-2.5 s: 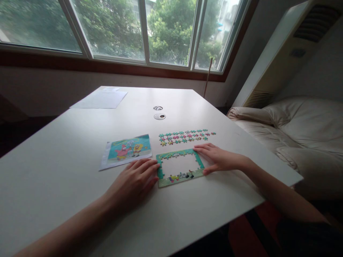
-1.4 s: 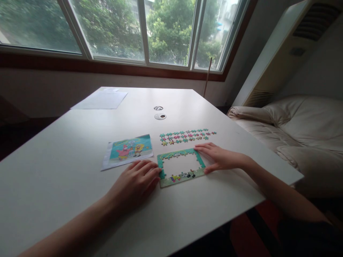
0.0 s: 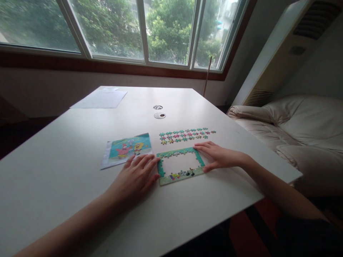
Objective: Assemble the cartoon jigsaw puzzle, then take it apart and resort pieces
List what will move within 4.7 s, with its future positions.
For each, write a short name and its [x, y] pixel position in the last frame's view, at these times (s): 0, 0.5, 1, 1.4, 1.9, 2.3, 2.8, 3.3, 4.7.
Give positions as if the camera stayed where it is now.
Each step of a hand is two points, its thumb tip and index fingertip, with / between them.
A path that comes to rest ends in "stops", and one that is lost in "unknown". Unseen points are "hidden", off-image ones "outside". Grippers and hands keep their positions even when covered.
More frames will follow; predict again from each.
teal jigsaw piece: [199, 129] [199, 129] [199, 129] [199, 129] [199, 129] [199, 129] [199, 129] [199, 129] [164, 157]
right hand: [205, 172]/[193, 148] [205, 172]/[193, 148] [205, 171]/[193, 148] [201, 172]/[191, 156] [194, 180]/[185, 162] [194, 180]/[184, 162] [205, 129]/[205, 128] [199, 132]/[198, 130] [163, 156]/[166, 155]

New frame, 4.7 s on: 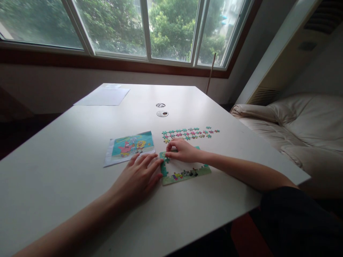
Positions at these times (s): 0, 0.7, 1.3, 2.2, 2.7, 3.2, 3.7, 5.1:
right hand: [166, 155]/[168, 154] [169, 160]/[167, 156] [170, 161]/[169, 157] [176, 175]/[168, 161] [176, 174]/[169, 162] [176, 174]/[169, 162] [177, 174]/[169, 162] [168, 139]/[168, 137]

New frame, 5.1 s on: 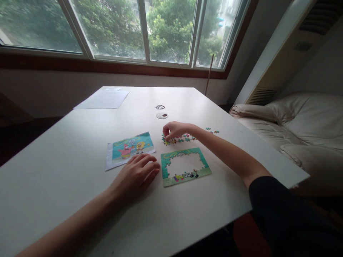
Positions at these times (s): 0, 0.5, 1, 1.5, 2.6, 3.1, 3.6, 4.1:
pink and teal jigsaw piece: [166, 138] [170, 152] [169, 165] stops
left hand: [157, 170]/[160, 168] [156, 172]/[161, 169] [158, 175]/[165, 172] [159, 177]/[167, 169] [160, 178]/[168, 168] [160, 178]/[167, 169] [159, 183]/[166, 181] [159, 186]/[167, 183]
right hand: [167, 140]/[167, 138] [172, 155]/[171, 150] [170, 166]/[169, 164] [173, 164]/[173, 164] [171, 166]/[174, 166] [173, 165]/[173, 167] [193, 158]/[188, 157] [204, 167]/[194, 151]

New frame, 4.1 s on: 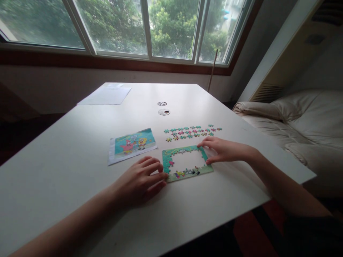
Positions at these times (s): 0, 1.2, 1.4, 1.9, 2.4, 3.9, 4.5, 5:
left hand: [162, 182]/[170, 179] [164, 178]/[172, 173] [164, 179]/[174, 170] [164, 179]/[175, 171] [165, 184]/[173, 180] [166, 188]/[172, 181] stops
right hand: [208, 165]/[197, 148] [208, 165]/[197, 148] [208, 165]/[197, 148] [208, 165]/[198, 148] [208, 165]/[197, 148] [207, 164]/[197, 148] [217, 141]/[211, 133] [227, 130]/[224, 129]

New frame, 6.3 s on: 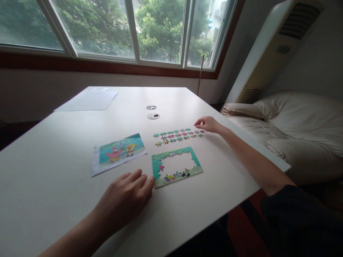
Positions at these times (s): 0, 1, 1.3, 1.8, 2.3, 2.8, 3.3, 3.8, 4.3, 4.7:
teal jigsaw piece: [188, 129] [184, 129] [168, 166] [159, 174] [162, 175] stops
left hand: [149, 185]/[150, 188] [151, 185]/[151, 188] [154, 192]/[158, 188] [154, 193]/[157, 190] [157, 191]/[162, 180] [159, 192]/[162, 182] [158, 192]/[163, 181] [158, 190]/[164, 180] [156, 185]/[163, 176] [154, 185]/[163, 177]
right hand: [196, 127]/[195, 126] [185, 129]/[184, 128] [168, 162]/[163, 163] [162, 173]/[156, 174] [178, 161]/[174, 160] [192, 150]/[190, 150] [196, 154]/[192, 148] stops

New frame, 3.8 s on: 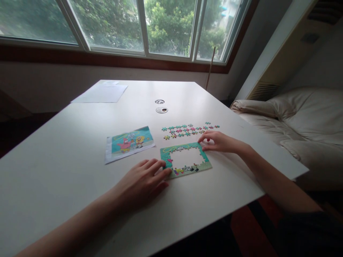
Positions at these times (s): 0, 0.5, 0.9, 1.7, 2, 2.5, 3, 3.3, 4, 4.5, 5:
pink jigsaw piece: [193, 129] [193, 129] [193, 129] [193, 129] [193, 129] [193, 129] [195, 129] [191, 129] [179, 157] [175, 165] [175, 167]
right hand: [203, 150]/[199, 145] [203, 150]/[199, 144] [203, 149]/[199, 144] [221, 128]/[218, 127] [207, 129]/[204, 128] [194, 130]/[194, 129] [195, 131]/[195, 128] [192, 132]/[193, 129] [182, 159]/[179, 156] [177, 167]/[175, 166] [178, 168]/[175, 168]

